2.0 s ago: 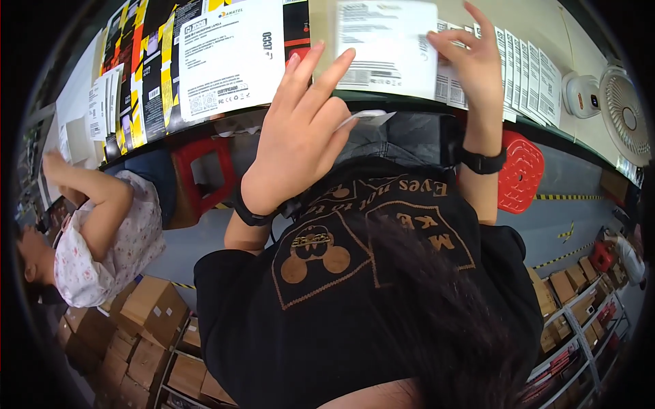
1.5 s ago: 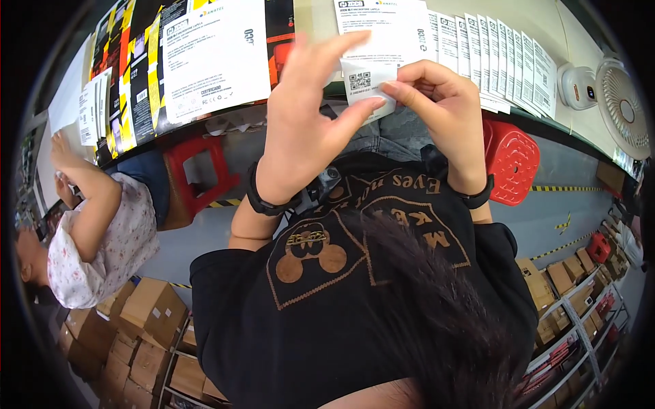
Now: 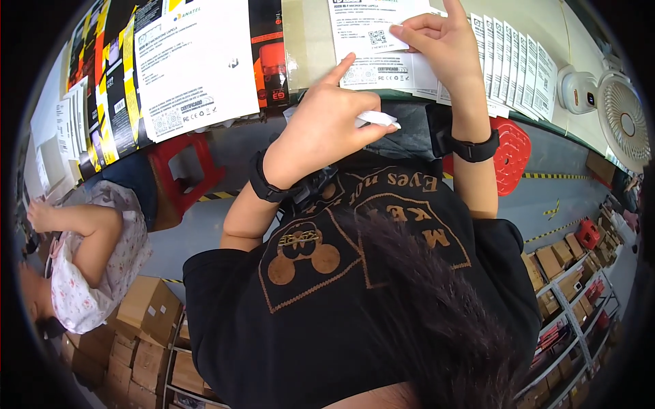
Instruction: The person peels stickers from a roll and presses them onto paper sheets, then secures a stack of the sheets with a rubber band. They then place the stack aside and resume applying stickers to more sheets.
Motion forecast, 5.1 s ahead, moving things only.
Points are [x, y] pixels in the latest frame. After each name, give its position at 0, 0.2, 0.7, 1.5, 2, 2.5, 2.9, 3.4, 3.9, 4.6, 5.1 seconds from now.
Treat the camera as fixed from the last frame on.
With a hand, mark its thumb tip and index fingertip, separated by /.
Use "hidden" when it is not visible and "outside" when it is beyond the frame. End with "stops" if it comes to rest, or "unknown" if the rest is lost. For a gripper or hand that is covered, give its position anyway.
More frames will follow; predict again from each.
strip of QR code stickers: [377, 119] [377, 120] [378, 120] [330, 127] [369, 130] [367, 132] [365, 133] [362, 132] [360, 131] [350, 127] hidden
white printed sheet: hidden hidden hidden [319, 56] [249, 71] [246, 76] [247, 75] [241, 82] [241, 85] [233, 86] [232, 87]
white printed sheet: hidden hidden hidden [403, 47] [410, 58] [412, 58] [410, 59] [411, 60] [414, 61] [411, 61] [407, 62]
QR code sticker: hidden hidden hidden [422, 38] [424, 51] [413, 57] [413, 58] [418, 59] [419, 60] [446, 57] [411, 57]
left hand: [386, 127]/[369, 119] [387, 129]/[369, 120] [391, 131]/[371, 119] [331, 128]/[312, 124] [365, 135]/[345, 130] [362, 134]/[347, 130] [361, 134]/[345, 131] [357, 134]/[343, 129] [350, 129]/[335, 129] [334, 123]/[323, 125] [334, 124]/[321, 125]
right hand: [394, 33]/outside [395, 35]/outside [388, 31]/[408, 3] [435, 36]/[436, 27] [437, 48]/[441, 43] [419, 52]/[430, 51] [416, 50]/[430, 48] [423, 52]/[435, 45] [429, 57]/[435, 53] [455, 46]/[449, 46] [423, 52]/[425, 50]

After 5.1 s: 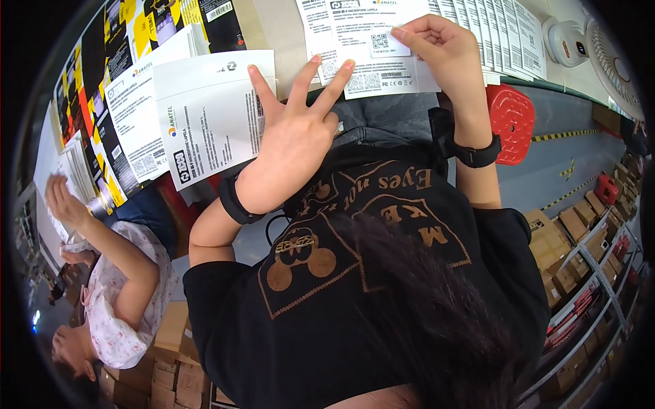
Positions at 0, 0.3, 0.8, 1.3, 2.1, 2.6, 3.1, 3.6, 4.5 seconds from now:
strip of QR code stickers: hidden hidden hidden hidden [342, 121] [302, 125] [310, 111] [315, 113] [359, 133]
white printed sheet: [215, 115] [216, 117] [218, 110] [234, 89] [363, 23] [355, 43] [355, 43] [355, 43] [358, 55]
white printed sheet: [384, 49] [384, 52] [375, 43] [369, 39] hidden hidden hidden hidden hidden
QR code sticker: hidden hidden hidden hidden hidden hidden [307, 113] [320, 95] [364, 51]
left hand: [325, 127]/[313, 132] [327, 128]/[315, 134] [321, 126]/[316, 127] [326, 119]/[325, 113] [344, 136]/[342, 117] [301, 106]/[303, 72] [308, 108]/[307, 78] [301, 97]/[302, 94] [357, 132]/[333, 136]
right hand: [397, 35]/[399, 33] [398, 38]/[399, 37] [361, 48]/[415, 29] [339, 33]/[336, 5] [418, 36]/[414, 28] [319, 111]/[310, 83] [327, 89]/[326, 82] [327, 95]/[326, 81] [376, 39]/[377, 36]

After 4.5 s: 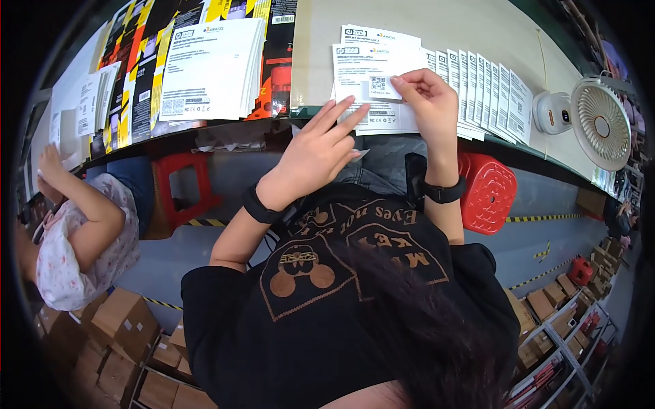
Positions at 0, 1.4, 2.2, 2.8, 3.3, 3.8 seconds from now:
strip of QR code stickers: [359, 154] [358, 159] [322, 106] [392, 93] [409, 91] [395, 98]
stack of white sheets with QR labels: [486, 94] [486, 94] [477, 95] [465, 87] [457, 59] [434, 60]
white printed sheet: [379, 88] [372, 92] [385, 88] [417, 86] hidden hidden
QR code sticker: [384, 87] [374, 90] [370, 82] hidden hidden hidden
left hand: [357, 154]/[338, 151] [357, 155]/[338, 154] [297, 77]/[312, 75] [398, 50]/[402, 58] [410, 60]/[407, 63] [406, 63]/[402, 60]
right hand: [395, 81]/[397, 80] [383, 71]/[403, 67] [516, 135]/[531, 131] [468, 100]/[497, 81] [458, 85]/[513, 68] [452, 83]/[490, 48]

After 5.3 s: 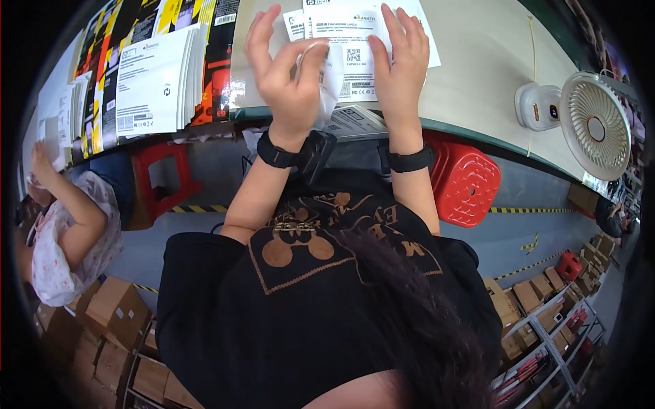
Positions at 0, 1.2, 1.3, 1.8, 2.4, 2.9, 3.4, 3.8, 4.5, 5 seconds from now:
strip of QR code stickers: [327, 87] [349, 71] [333, 77] [356, 110] [335, 95] [299, 122] [356, 108] [351, 93] [173, 121] [269, 110]
stack of white sheets with QR labels: [356, 53] [379, 43] [379, 43] [368, 45] [364, 38] [334, 62] [355, 52] [396, 10] outside outside
stack of white printed sheets: [159, 82] [159, 82] [159, 82] [159, 82] [159, 82] [159, 82] [159, 82] [159, 82] [185, 70] [206, 70]
left hand: [325, 48]/[321, 44] [310, 3]/outside [295, 21]/[299, 15] [346, 75]/[345, 71] [318, 47]/[322, 38] [296, 104]/[304, 91] [338, 92]/[339, 87] [344, 70]/[341, 62] [159, 107]/[163, 103] [261, 109]/[255, 106]
right hand: [375, 37]/[388, 11] [448, 32]/[449, 18] [433, 32]/[443, 19] [390, 48]/[390, 39] [383, 38]/[377, 25] [354, 105]/[410, 7] [347, 75]/[390, 34] [409, 18]/outside outside [338, 59]/[358, 18]

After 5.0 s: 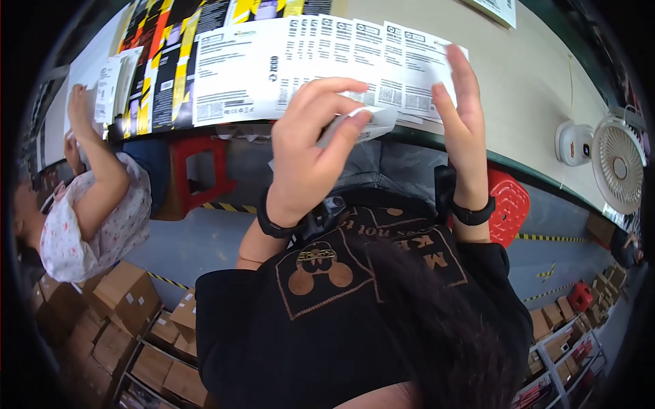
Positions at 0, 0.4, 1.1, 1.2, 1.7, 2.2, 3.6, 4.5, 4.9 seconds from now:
strip of QR code stickers: [372, 122] [388, 110] [396, 112] [402, 117] hidden hidden [405, 172] [380, 126] [387, 130]
stack of white printed sheets: [287, 67] [263, 74] stops
white printed sheet: [430, 74] [448, 77] [448, 77] [448, 77] [450, 83] [445, 85] [486, 106] stops
white printed sheet: [393, 66] [393, 66] [393, 66] [393, 66] [393, 66] [393, 66] [407, 82] [439, 76] [439, 76]
QR code sticker: hidden [389, 105] [426, 54] [439, 55] hidden hidden [412, 87] [457, 90] [457, 90]
QR code sticker: hidden hidden [411, 103] [417, 101] [456, 84] [448, 85] hidden [475, 90] [475, 90]
QR code sticker: hidden hidden hidden hidden hidden hidden hidden [391, 123] [458, 89]
left hand: [365, 118]/[357, 114] [391, 95]/[390, 82] [401, 96]/[399, 78] [405, 108]/[406, 91] [424, 164]/[410, 158] [422, 164]/[410, 161] [401, 171]/[390, 165] [384, 117]/[380, 105] [400, 126]/[396, 105]
right hand: [432, 86]/[445, 50] [399, 110]/[402, 90] [417, 113]/[441, 68] [426, 110]/[454, 67] [462, 94]/[490, 56] [450, 91]/[479, 60] [422, 85]/[430, 81] [406, 126]/[407, 105] [448, 102]/[455, 81]

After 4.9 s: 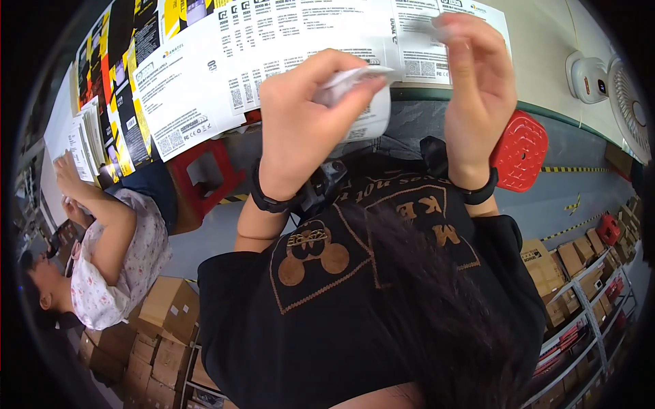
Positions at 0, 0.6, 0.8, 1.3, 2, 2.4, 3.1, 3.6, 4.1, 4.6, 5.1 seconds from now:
strip of QR code stickers: [363, 100] [366, 95] [353, 118] [336, 129] [318, 128] [336, 136] [324, 143] [309, 108] [286, 121] [295, 107] [294, 135]
white printed sheet: [485, 26] [485, 26] [485, 26] [485, 26] [462, 23] [477, 34] stops
white printed sheet: [418, 39] [418, 39] [418, 39] [405, 26] [386, 9] [417, 22] stops
white printed sheet: [348, 29] [348, 29] [344, 34] [329, 37] [363, 25] hidden hidden [367, 12] [367, 12] [367, 12] hidden
white printed sheet: [289, 33] [289, 33] [289, 33] [289, 33] [292, 35] [321, 41] [312, 41] [339, 16] stops
QR code sticker: [440, 31] [415, 7] hidden hidden hidden [339, 39] [320, 33] hidden hidden hidden hidden
QR code sticker: hidden [371, 60] [373, 29] [342, 33] hidden hidden hidden hidden hidden hidden hidden
QR code sticker: hidden hidden hidden hidden hidden hidden hidden [316, 101] outside [292, 16] hidden
QR code sticker: hidden hidden hidden hidden hidden hidden hidden hidden [284, 87] [289, 81] [304, 36]
left hand: [378, 92]/[367, 67] [356, 71]/[345, 68] [354, 93]/[337, 98] [344, 105]/[325, 108] [326, 111]/[304, 118] [340, 117]/[321, 124] [328, 120]/[306, 127] [298, 99]/[292, 98] [291, 105]/[277, 86] [287, 91]/[275, 80] [302, 107]/[285, 113]
right hand: [431, 50]/[433, 21] [396, 52]/outside [393, 32]/outside [355, 30]/outside [379, 28]/[376, 3] [357, 35]/[356, 27] [327, 28]/outside [341, 88]/[323, 58] [314, 53]/outside [309, 72]/[316, 3] [320, 33]/outside

